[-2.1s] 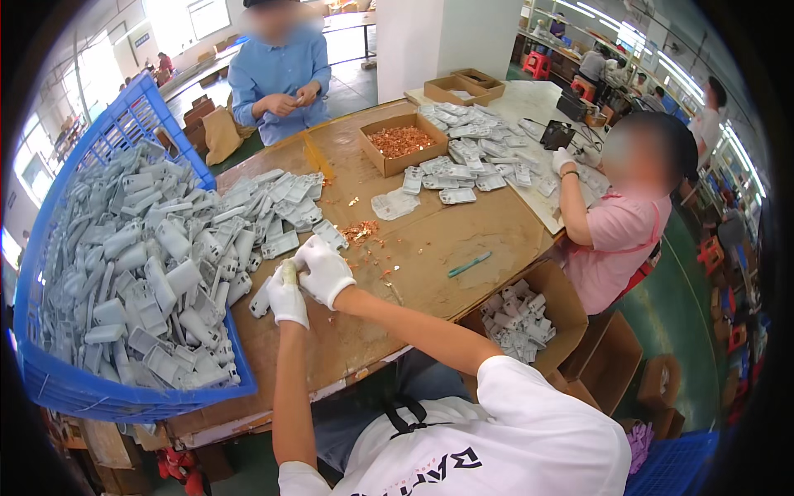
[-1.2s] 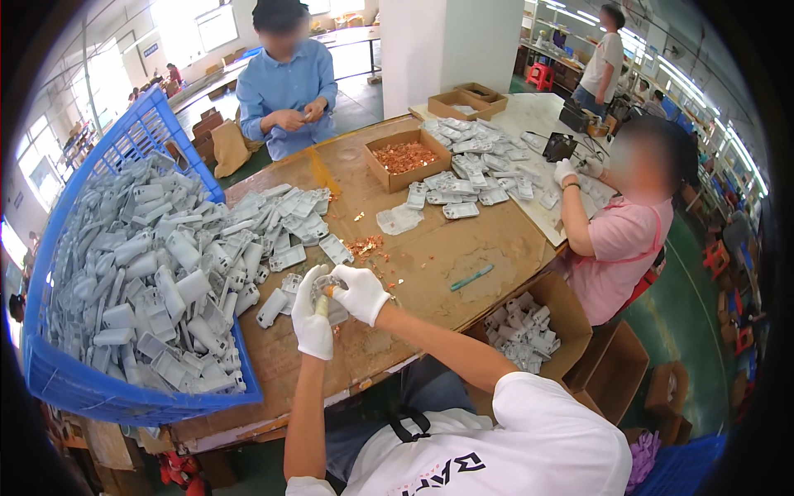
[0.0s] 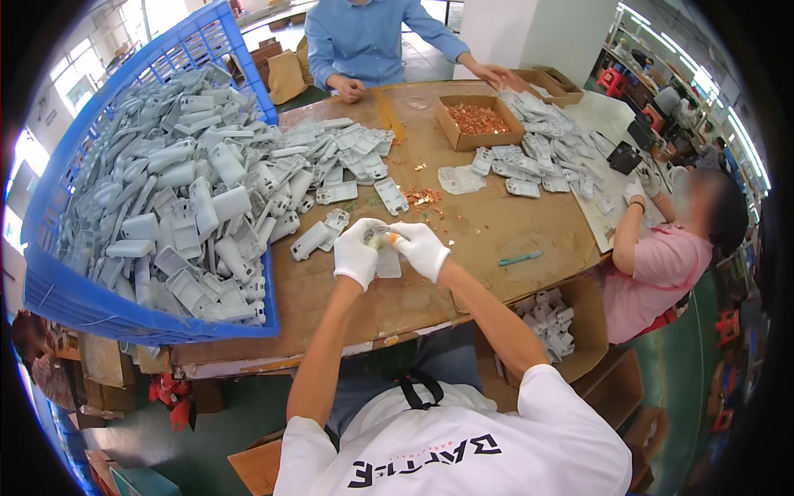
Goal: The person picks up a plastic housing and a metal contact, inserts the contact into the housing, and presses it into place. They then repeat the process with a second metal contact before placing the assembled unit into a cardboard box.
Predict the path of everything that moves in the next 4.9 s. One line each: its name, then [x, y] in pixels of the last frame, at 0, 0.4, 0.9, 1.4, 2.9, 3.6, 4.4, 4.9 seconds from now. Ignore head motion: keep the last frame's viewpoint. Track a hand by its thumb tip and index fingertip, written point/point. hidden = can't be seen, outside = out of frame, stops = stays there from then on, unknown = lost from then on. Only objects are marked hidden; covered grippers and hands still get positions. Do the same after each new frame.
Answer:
white plastic housing: [386, 254] [467, 207] hidden hidden hidden hidden hidden hidden
white plastic housing: [309, 242] [306, 240] [309, 233] [335, 264] [374, 248] [387, 251] [390, 249] [383, 253]
left hand: [380, 236]/[383, 226] [345, 241]/[339, 219] [315, 247]/[301, 219] [325, 278]/[335, 267] [375, 247]/[363, 231] [387, 248]/[381, 228] [383, 235]/[384, 220] [375, 237]/[373, 227]
right hand: [385, 237]/[383, 235] [471, 185]/[468, 188] [462, 185]/[455, 179] [450, 209]/[441, 205] [383, 235]/[378, 227] [390, 237]/[389, 228] [396, 233]/[391, 222] [392, 231]/[381, 229]

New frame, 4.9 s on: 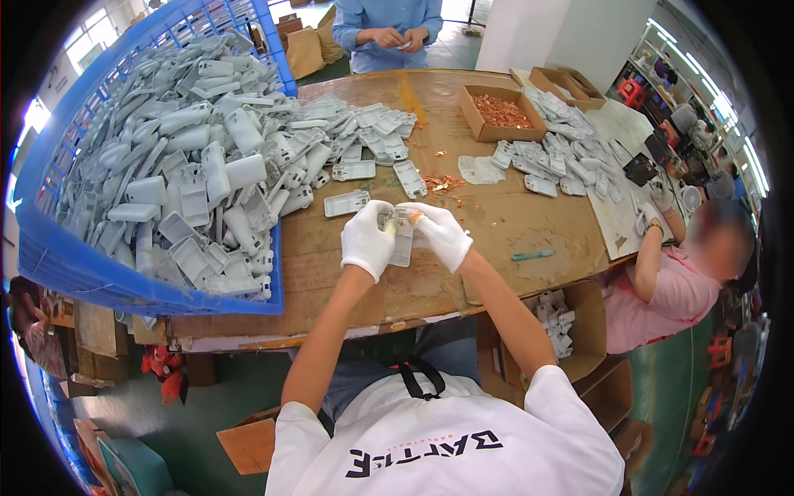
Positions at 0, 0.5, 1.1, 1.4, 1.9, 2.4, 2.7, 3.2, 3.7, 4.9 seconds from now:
white plastic housing: [399, 237] [414, 240] [417, 245] [415, 250] [411, 256] [409, 279] [404, 275] [417, 265] [423, 278] hidden
left hand: [390, 220]/[390, 210] [405, 233]/[410, 218] [408, 235]/[413, 228] [409, 241]/[412, 232] [409, 264]/[404, 228] [412, 290]/[401, 256] [407, 287]/[395, 257] [417, 279]/[402, 251] [357, 227]/[343, 199] [343, 225]/[338, 223]
right hand: [410, 216]/[398, 212] [423, 248]/[422, 230] [429, 252]/[425, 240] [429, 256]/[425, 248] [429, 267]/[423, 240] [424, 291]/[416, 269] [423, 288]/[411, 271] [436, 278]/[423, 262] [436, 278]/[430, 266] [464, 191]/[459, 184]

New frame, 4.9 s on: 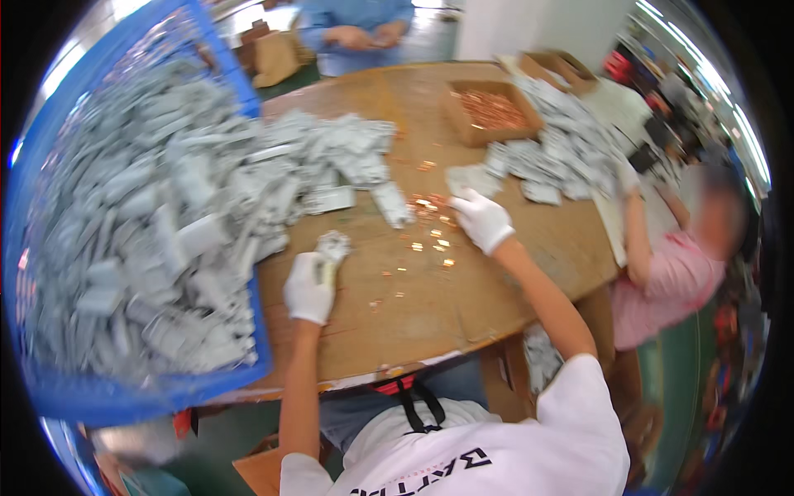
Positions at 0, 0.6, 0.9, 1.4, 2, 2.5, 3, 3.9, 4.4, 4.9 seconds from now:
white plastic housing: [330, 252] [350, 240] [349, 235] [356, 241] [370, 247] [361, 286] [379, 286] [376, 295] stops
left hand: [333, 263]/[327, 261] [347, 248]/[339, 249] [346, 249]/[339, 245] [346, 248]/[348, 239] [370, 264]/[360, 230] [363, 289]/[350, 270] [378, 295]/[362, 275] [378, 299]/[367, 285] [372, 299]/[359, 283] [372, 302]/[360, 283]
right hand: [464, 210]/[458, 204] [487, 197]/[485, 197] [485, 195]/[484, 194] [483, 194]/[480, 191] [431, 230]/[424, 225] [371, 283]/[361, 274] [384, 277]/[380, 259] [381, 282]/[370, 273] [368, 287]/[360, 277] [368, 289]/[362, 279]

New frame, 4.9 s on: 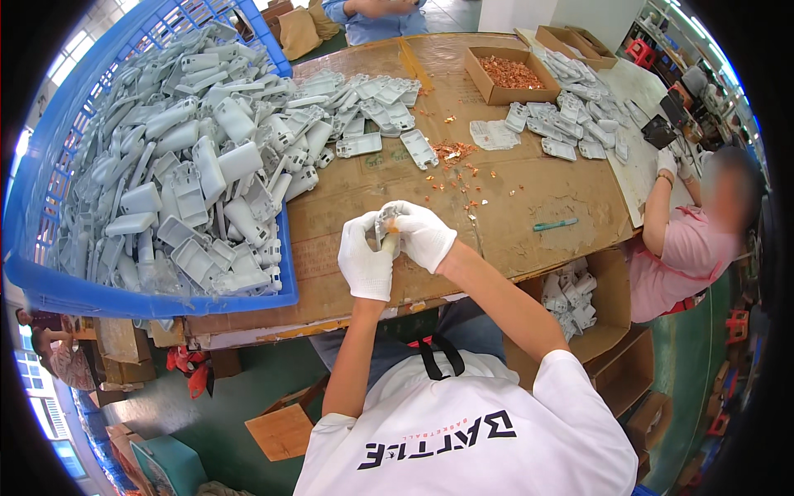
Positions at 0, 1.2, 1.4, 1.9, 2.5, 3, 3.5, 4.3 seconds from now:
left hand: [390, 237]/[378, 217] [382, 231]/[368, 213] [380, 230]/[365, 213] [385, 240]/[373, 216] [379, 221]/[374, 209] [385, 222]/[388, 212] [395, 224]/[398, 216] [379, 171]/[363, 145]
right hand: [386, 222]/[380, 214] [390, 224]/[387, 205] [391, 225]/[384, 207] [401, 223]/[391, 213] [401, 231]/[390, 211] [410, 232]/[401, 216] [412, 238]/[408, 218] [513, 165]/[506, 157]

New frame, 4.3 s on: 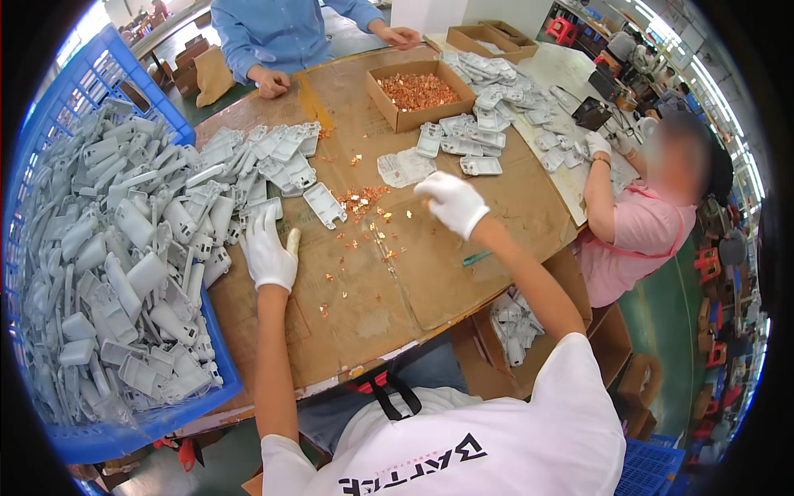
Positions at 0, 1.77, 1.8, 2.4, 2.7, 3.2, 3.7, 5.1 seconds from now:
white plastic housing: [264, 211] [335, 282] [334, 282] [337, 280] [337, 276] [330, 272] [355, 264] hidden
left hand: [294, 233]/[273, 208] [340, 268]/[319, 242] [339, 268]/[318, 242] [332, 271]/[326, 251] [328, 264]/[323, 246] [322, 256]/[319, 248] [307, 265]/[291, 246] [231, 287]/[209, 291]
right hand: [434, 196]/[425, 188] [346, 258]/[335, 253] [346, 258]/[335, 252] [340, 261]/[341, 250] [342, 258]/[334, 243] [341, 264]/[329, 246] [371, 239]/[359, 225] [395, 208]/[389, 209]

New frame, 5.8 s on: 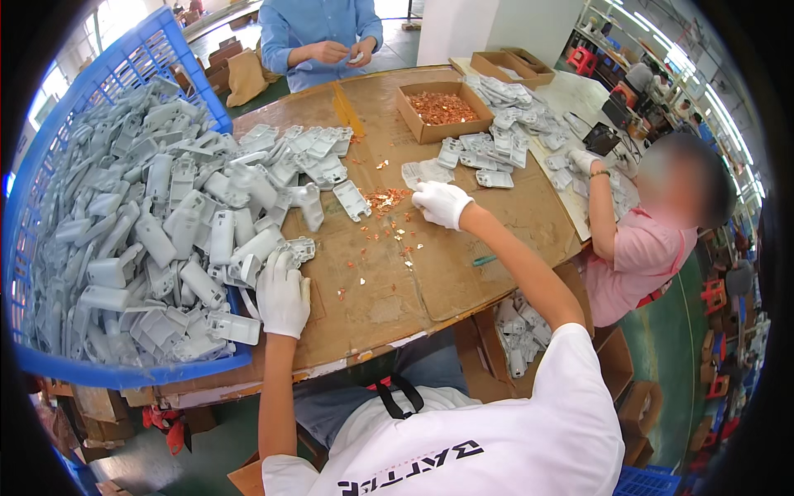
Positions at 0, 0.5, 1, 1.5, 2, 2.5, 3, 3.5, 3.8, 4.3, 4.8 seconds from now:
white plastic housing: hidden [361, 237] [370, 241] [372, 227] [383, 243] [381, 248] [391, 257] [381, 254] [373, 251] [373, 252] [426, 218]
left hand: [306, 280]/[296, 273] [321, 266]/[316, 251] [355, 241]/[363, 226] [359, 236]/[364, 221] [381, 250]/[368, 217] [379, 252]/[369, 224] [387, 255]/[381, 236] [374, 251]/[364, 228] [369, 251]/[359, 228] [364, 242]/[363, 234] [332, 249]/[317, 222]
right hand: [428, 208]/[425, 205] [434, 207]/[428, 204] [441, 210]/[433, 207] [437, 213]/[432, 211] [401, 226]/[395, 219] [385, 235]/[388, 229] [393, 245]/[392, 238] [381, 242]/[373, 231] [385, 253]/[378, 239] [386, 258]/[380, 244] [441, 215]/[432, 209]

